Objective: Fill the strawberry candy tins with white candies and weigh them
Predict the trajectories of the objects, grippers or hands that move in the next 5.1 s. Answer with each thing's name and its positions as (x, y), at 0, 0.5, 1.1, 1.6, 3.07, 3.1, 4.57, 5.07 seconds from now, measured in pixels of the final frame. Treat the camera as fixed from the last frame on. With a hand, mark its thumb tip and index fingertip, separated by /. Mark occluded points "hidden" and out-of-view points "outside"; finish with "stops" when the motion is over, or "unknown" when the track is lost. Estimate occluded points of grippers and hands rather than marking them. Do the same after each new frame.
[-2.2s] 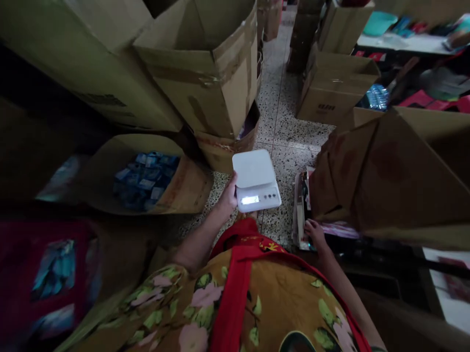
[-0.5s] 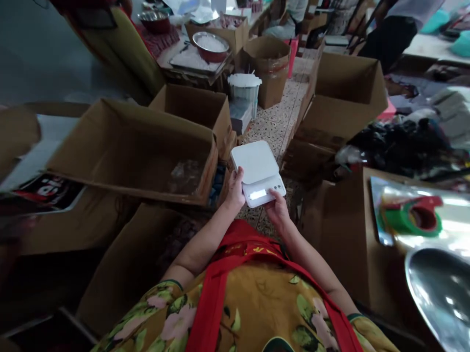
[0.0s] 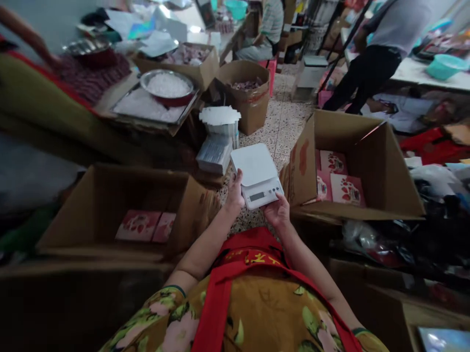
white digital kitchen scale: (257, 175) (276, 125) (305, 89) (343, 106) (465, 124) (466, 123) (469, 91) (453, 93)
right hand: (273, 193)/(273, 186) (286, 138)/(284, 142) (310, 98)/(311, 102) (342, 113)/(343, 116) (469, 130)/(469, 133) outside outside (457, 99)/(452, 102)

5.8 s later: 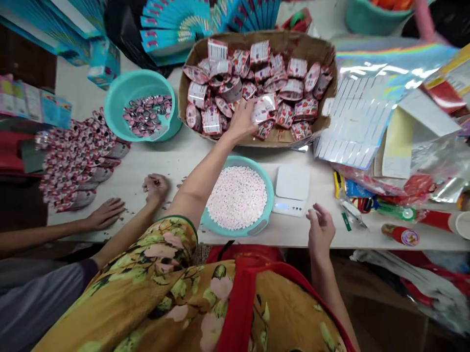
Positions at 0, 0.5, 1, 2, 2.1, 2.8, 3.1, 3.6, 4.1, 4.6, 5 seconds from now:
oval strawberry candy tin: (263, 109) (323, 213) (259, 210) (247, 198) (248, 198) (248, 199) (247, 200) (285, 188) (294, 184) stops
oval strawberry candy tin: (211, 120) (211, 120) (211, 120) (211, 120) (211, 120) (211, 120) (211, 120) (217, 120) (215, 121) (253, 221) (263, 233)
left hand: (266, 129)/(260, 112) (262, 201)/(260, 192) (239, 187)/(234, 192) (237, 173)/(236, 183) (239, 174)/(238, 182) (241, 178)/(245, 189) (230, 171)/(236, 186) (224, 128)/(213, 118) (228, 123)/(216, 115) (249, 183)/(247, 180) (255, 208)/(251, 202)
right hand: (312, 213)/(316, 207) (324, 212)/(333, 204) (248, 215)/(253, 203) (239, 204)/(241, 193) (239, 205)/(242, 195) (241, 203)/(244, 195) (240, 206)/(244, 194) (273, 190)/(281, 180) (289, 186)/(305, 175) (249, 225)/(255, 217) (259, 243)/(266, 232)

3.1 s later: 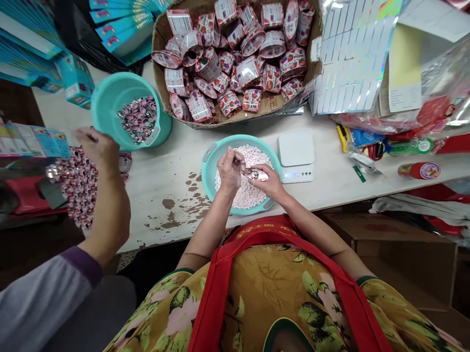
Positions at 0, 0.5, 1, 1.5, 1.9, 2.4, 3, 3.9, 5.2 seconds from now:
oval strawberry candy tin: (255, 174) (289, 152) (298, 147) stops
oval strawberry candy tin: (198, 106) (202, 100) (200, 100) (266, 190) (279, 200) (279, 178) (254, 176) stops
left hand: (230, 145)/(240, 160) (212, 108)/(197, 100) (214, 99)/(199, 94) (252, 159)/(250, 156) (265, 182)/(260, 177) (246, 164)/(247, 167) (239, 150)/(241, 162) (232, 144)/(242, 158) (226, 139)/(235, 155)
right hand: (250, 180)/(250, 169) (278, 157)/(284, 145) (294, 149)/(308, 134) (263, 195)/(267, 188) (277, 210)/(281, 199) (272, 182)/(281, 171) (252, 181)/(249, 173) (254, 180)/(252, 168) (249, 178)/(248, 167)

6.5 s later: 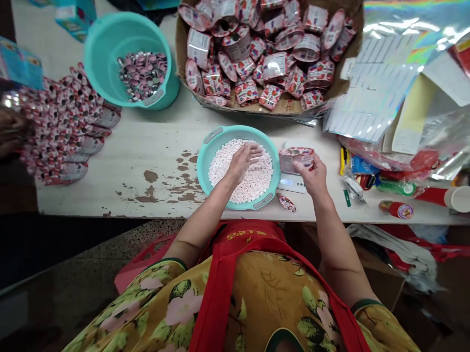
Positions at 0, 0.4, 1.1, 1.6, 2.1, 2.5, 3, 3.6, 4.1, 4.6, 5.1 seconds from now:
oval strawberry candy tin: (297, 159) (258, 177) (263, 179) (267, 176) (301, 162) (300, 161) (300, 161) (299, 161) (171, 137) (174, 149) (176, 161)
oval strawberry candy tin: (286, 202) (286, 202) (286, 202) (286, 202) (286, 202) (286, 202) (285, 204) (312, 206) (304, 159) stops
left hand: (252, 141)/(259, 148) (254, 149)/(262, 159) (260, 152)/(263, 160) (256, 152)/(260, 156) (245, 152)/(247, 158) (240, 156)/(243, 163) (244, 164)/(245, 166) (295, 163)/(296, 161) (180, 147)/(174, 150) unknown
right hand: (292, 162)/(295, 153) (257, 171)/(259, 175) (260, 182)/(263, 176) (266, 187)/(270, 175) (295, 165)/(305, 159) (313, 200)/(313, 198) (278, 204)/(284, 198) (302, 204)/(308, 201) (297, 163)/(307, 156) (324, 199)/(326, 197) (308, 195)/(318, 191)

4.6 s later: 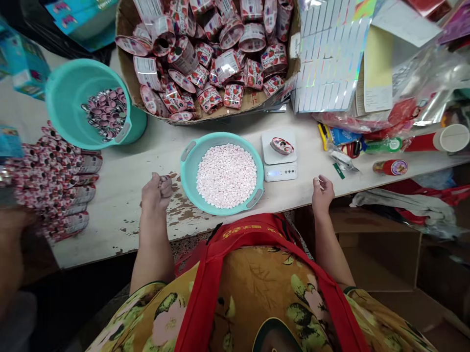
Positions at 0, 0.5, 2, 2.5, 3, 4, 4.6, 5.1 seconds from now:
oval strawberry candy tin: (157, 174) (163, 184) stops
oval strawberry candy tin: (282, 147) (282, 147) (282, 156) (285, 146) (280, 143) (251, 133) (155, 164) (155, 164)
oval strawberry candy tin: (234, 96) (234, 96) (234, 96) (236, 95) (259, 120) (311, 177) (278, 172) (259, 170)
right hand: (315, 179)/(318, 176) (299, 180)/(308, 172) (275, 164)/(283, 153) (282, 151)/(294, 140) (299, 132)/(305, 123) (313, 176)/(319, 171) (273, 171)/(279, 162) (251, 177)/(255, 165)

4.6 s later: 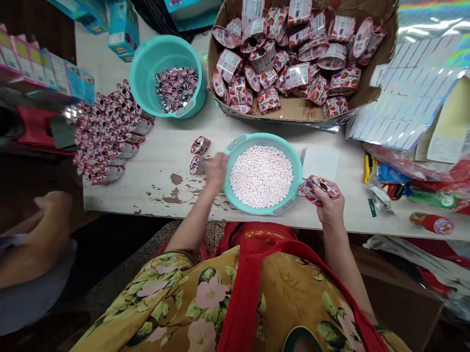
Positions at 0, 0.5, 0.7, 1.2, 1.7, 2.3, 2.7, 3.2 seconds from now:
oval strawberry candy tin: (317, 191) (297, 182) (280, 184) (270, 180) (272, 178) (274, 177) (277, 174) (295, 173)
left hand: (225, 156)/(226, 158) (273, 165)/(270, 170) (268, 161)/(266, 165) (269, 154)/(264, 158) (264, 144)/(266, 160) (268, 144)/(268, 161) (270, 140)/(269, 160) (262, 153)/(259, 165)
right hand: (313, 188)/(319, 180) (287, 186)/(293, 175) (275, 187)/(276, 177) (266, 184)/(267, 174) (268, 182)/(269, 172) (267, 181)/(270, 173) (267, 177)/(269, 170) (286, 177)/(291, 167)

